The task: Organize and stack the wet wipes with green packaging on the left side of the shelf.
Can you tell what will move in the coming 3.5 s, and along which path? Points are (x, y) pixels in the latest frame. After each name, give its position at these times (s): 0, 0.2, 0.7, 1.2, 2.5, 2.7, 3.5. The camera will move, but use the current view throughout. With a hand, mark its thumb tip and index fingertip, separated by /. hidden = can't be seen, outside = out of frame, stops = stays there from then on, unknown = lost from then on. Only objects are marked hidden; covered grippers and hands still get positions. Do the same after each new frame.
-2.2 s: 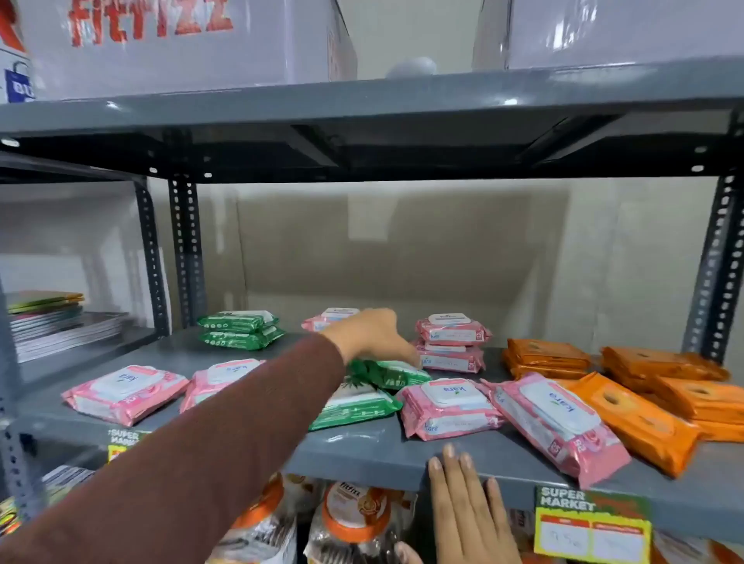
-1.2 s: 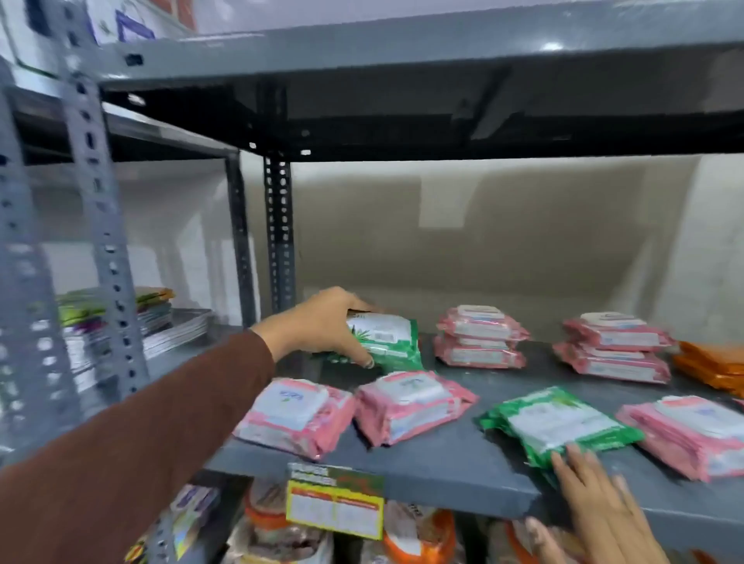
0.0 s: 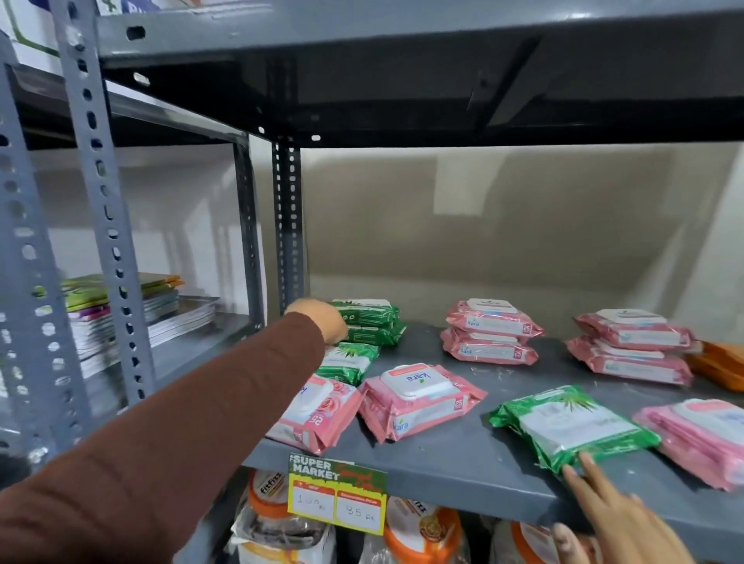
green wet wipes pack: (345, 362) (328, 361) (328, 361) (328, 361) (328, 361) (328, 361) (324, 371)
pink wet wipes pack: (312, 412) (312, 412) (285, 403) (318, 358) hidden hidden hidden
left hand: (339, 327)/(316, 319) (347, 317)/(310, 325) (264, 506)/(213, 393) (317, 509)/(298, 410) (392, 477)/(376, 397) (343, 474)/(340, 387) (342, 490)/(331, 436)
right hand: (521, 498)/(525, 421) (555, 505)/(520, 496) (285, 442)/(300, 339) (322, 387)/(337, 314) (435, 352)/(431, 324) (347, 366)/(346, 334) (358, 365)/(313, 335)

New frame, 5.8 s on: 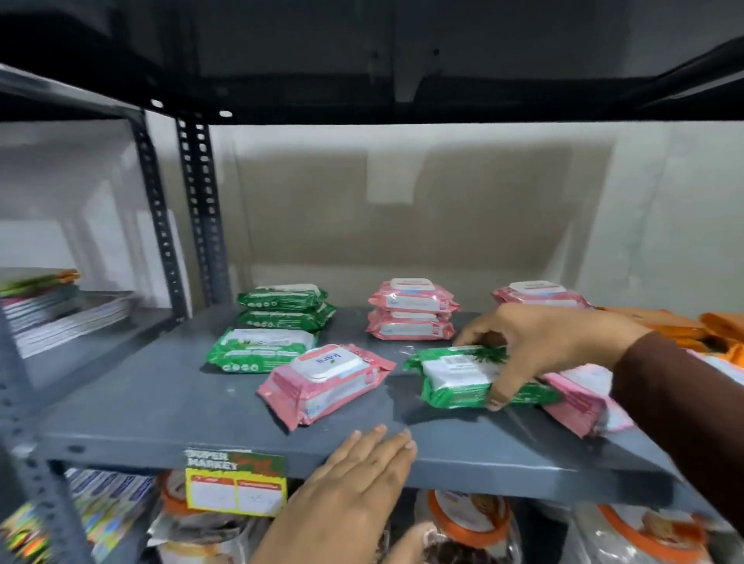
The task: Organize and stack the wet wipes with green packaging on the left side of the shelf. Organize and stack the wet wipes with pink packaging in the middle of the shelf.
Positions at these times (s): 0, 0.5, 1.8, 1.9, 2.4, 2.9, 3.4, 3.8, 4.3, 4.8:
green wet wipes pack: (477, 377) (273, 310) (251, 328) (246, 328) (235, 335) (236, 338) (247, 329) (249, 330) stops
pink wet wipes pack: (325, 383) (325, 383) (325, 383) (325, 383) (325, 383) (325, 383) (325, 383) (325, 383) (332, 373) (406, 343)
left hand: (426, 517)/(411, 449) (226, 459)/(230, 429) (179, 297)/(193, 322) (175, 292)/(196, 314) (169, 277)/(224, 315) (157, 267)/(213, 300) (141, 277)/(194, 313) (165, 280)/(205, 318) (331, 407)/(305, 362) (385, 370)/(388, 333)
right hand: (492, 407)/(459, 364) (285, 332)/(300, 310) (268, 304)/(297, 301) (268, 299)/(293, 300) (242, 314)/(278, 331) (227, 326)/(248, 330) (278, 350)/(262, 317) (281, 336)/(275, 305) (397, 382)/(387, 338) (464, 342)/(454, 326)

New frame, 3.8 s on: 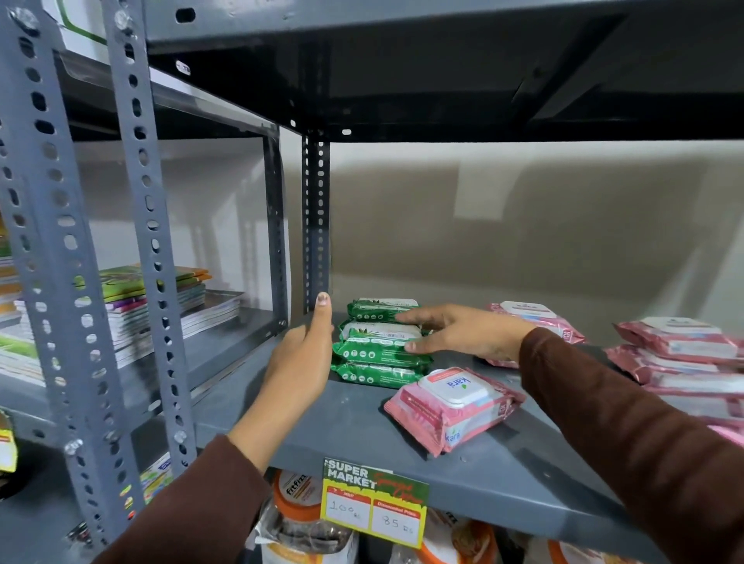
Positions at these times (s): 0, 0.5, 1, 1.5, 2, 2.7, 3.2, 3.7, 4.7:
pink wet wipes pack: (452, 407) (458, 398) (534, 375) (539, 380) (546, 382) (541, 404) (544, 410) (534, 399) (558, 381)
left hand: (322, 290)/(344, 329) (489, 441)/(445, 385) (532, 405)/(528, 364) (529, 406)/(535, 365) (550, 404)/(535, 341) (550, 302)/(545, 365) (525, 284)/(561, 334) (481, 276)/(478, 337) (651, 405)/(631, 377)
right hand: (409, 354)/(396, 321) (562, 423)/(539, 372) (633, 387)/(617, 366) (658, 360)/(627, 368) (700, 355)/(667, 349) (582, 371)/(572, 353) (610, 453)/(599, 338) (622, 367)/(636, 359) outside

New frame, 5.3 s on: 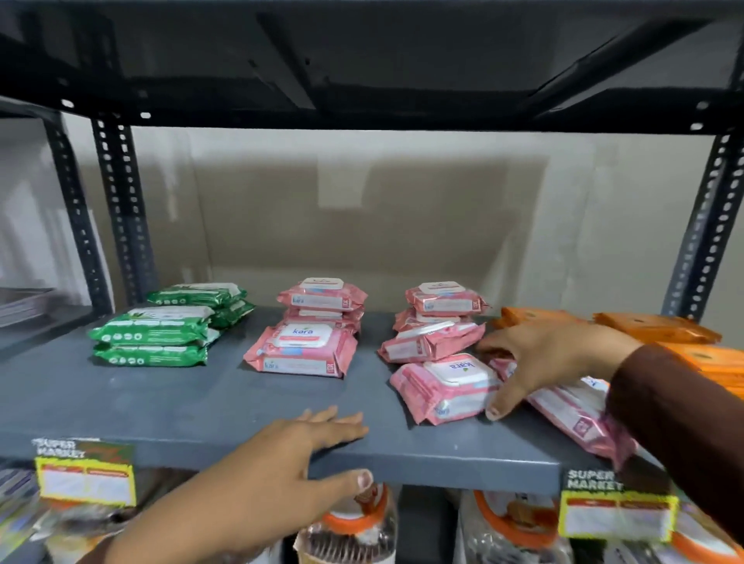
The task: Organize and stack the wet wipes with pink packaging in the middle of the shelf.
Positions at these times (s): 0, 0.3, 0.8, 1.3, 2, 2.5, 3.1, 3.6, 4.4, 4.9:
pink wet wipes pack: (431, 342) (431, 342) (431, 342) (431, 342) (431, 342) (431, 342) (431, 342) (431, 342) (431, 342) (384, 355)
pink wet wipes pack: (448, 387) (450, 385) (471, 310) (327, 299) (293, 319) (293, 320) (276, 314) (300, 321) (289, 319) (289, 320)
left hand: (375, 470)/(382, 409) (374, 483)/(382, 413) (355, 481)/(374, 408) (282, 471)/(301, 390) (216, 465)/(250, 411) (230, 474)/(241, 430) (297, 333)/(265, 320) (254, 341)/(281, 306) (251, 281)/(277, 315) (337, 358)/(339, 313)
right hand: (487, 422)/(466, 356) (491, 415)/(453, 365) (525, 362)/(471, 327) (350, 323)/(356, 302) (308, 332)/(305, 293) (311, 345)/(304, 302) (321, 258)/(308, 307) (329, 269)/(332, 295) (331, 290)/(295, 303) (367, 363)/(409, 322)

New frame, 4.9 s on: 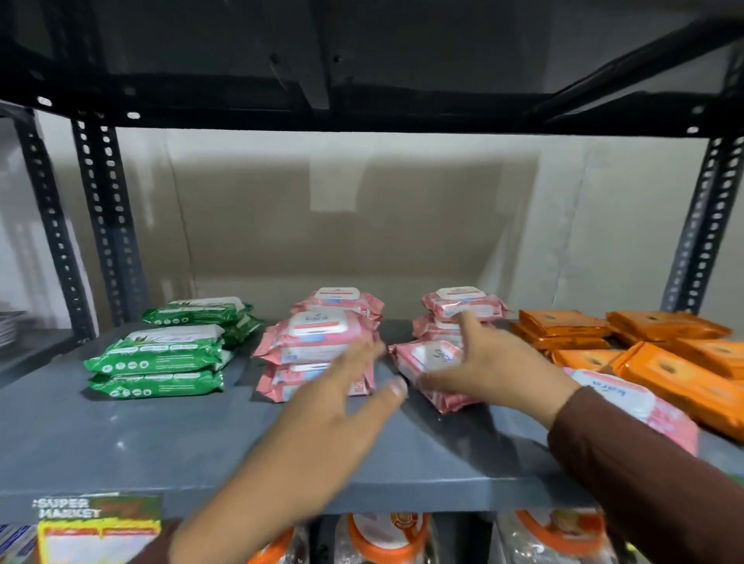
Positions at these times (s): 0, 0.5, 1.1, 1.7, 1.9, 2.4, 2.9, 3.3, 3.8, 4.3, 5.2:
pink wet wipes pack: (434, 371) (473, 363) (479, 366) (485, 364) (485, 364) (485, 364) (485, 364) (485, 364) (486, 364) (495, 389) (488, 364)
pink wet wipes pack: (634, 405) (634, 405) (634, 405) (634, 405) (644, 414) (555, 416) (313, 421) (411, 424) stops
left hand: (407, 381)/(395, 330) (505, 522)/(490, 428) (499, 517)/(494, 433) (496, 371)/(502, 384) (521, 397)/(525, 416) (412, 512)/(416, 472) (255, 557)/(245, 467) (473, 512)/(459, 440) (596, 519)/(553, 440) (522, 392)/(478, 381) (460, 383)/(446, 377)
right hand: (415, 380)/(448, 333) (507, 389)/(474, 348) (521, 394)/(476, 349) (583, 341)/(578, 343) (637, 454)/(614, 363) (571, 459)/(547, 354) (329, 443)/(332, 369) (484, 336)/(477, 328) (505, 379)/(486, 338) (543, 378)/(523, 359) (523, 373)/(504, 348)

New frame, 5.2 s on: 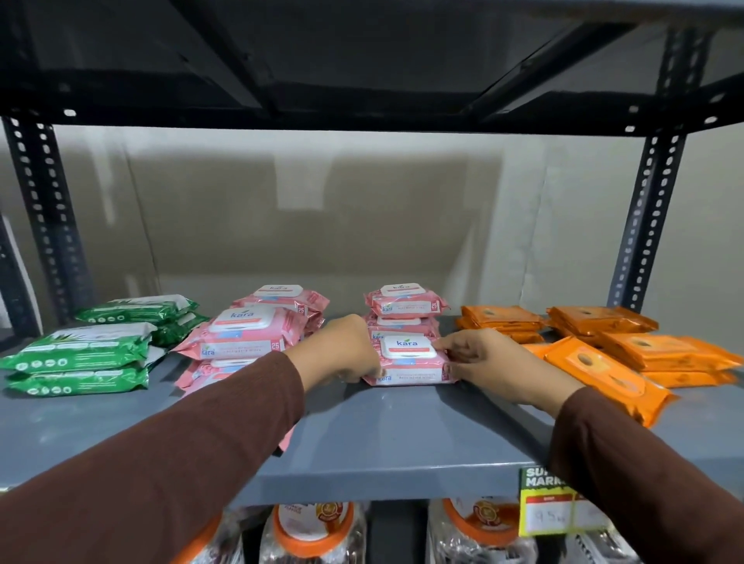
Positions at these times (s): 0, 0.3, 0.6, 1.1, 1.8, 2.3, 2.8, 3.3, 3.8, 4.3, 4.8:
pink wet wipes pack: (285, 437) (285, 437) (285, 437) (285, 437) (285, 437) (196, 408) (291, 357) (404, 327) (417, 331) (417, 332) (411, 328)
left hand: (378, 377)/(366, 372) (391, 285)/(376, 305) (372, 256)/(367, 274) (367, 258)/(370, 283) (363, 206)/(357, 233) (151, 374)/(177, 391) (248, 333)/(260, 358) (394, 307)/(400, 329) (398, 343)/(408, 349) (420, 360)/(409, 340) (380, 352)/(392, 342)
right hand: (442, 367)/(429, 343) (458, 294)/(447, 297) (452, 267)/(438, 294) (438, 283)/(417, 308) (441, 260)/(422, 289) (225, 449)/(241, 356) (338, 390)/(331, 319) (432, 350)/(416, 310) (416, 331)/(442, 296) (458, 292)/(459, 298) (447, 331)/(426, 324)

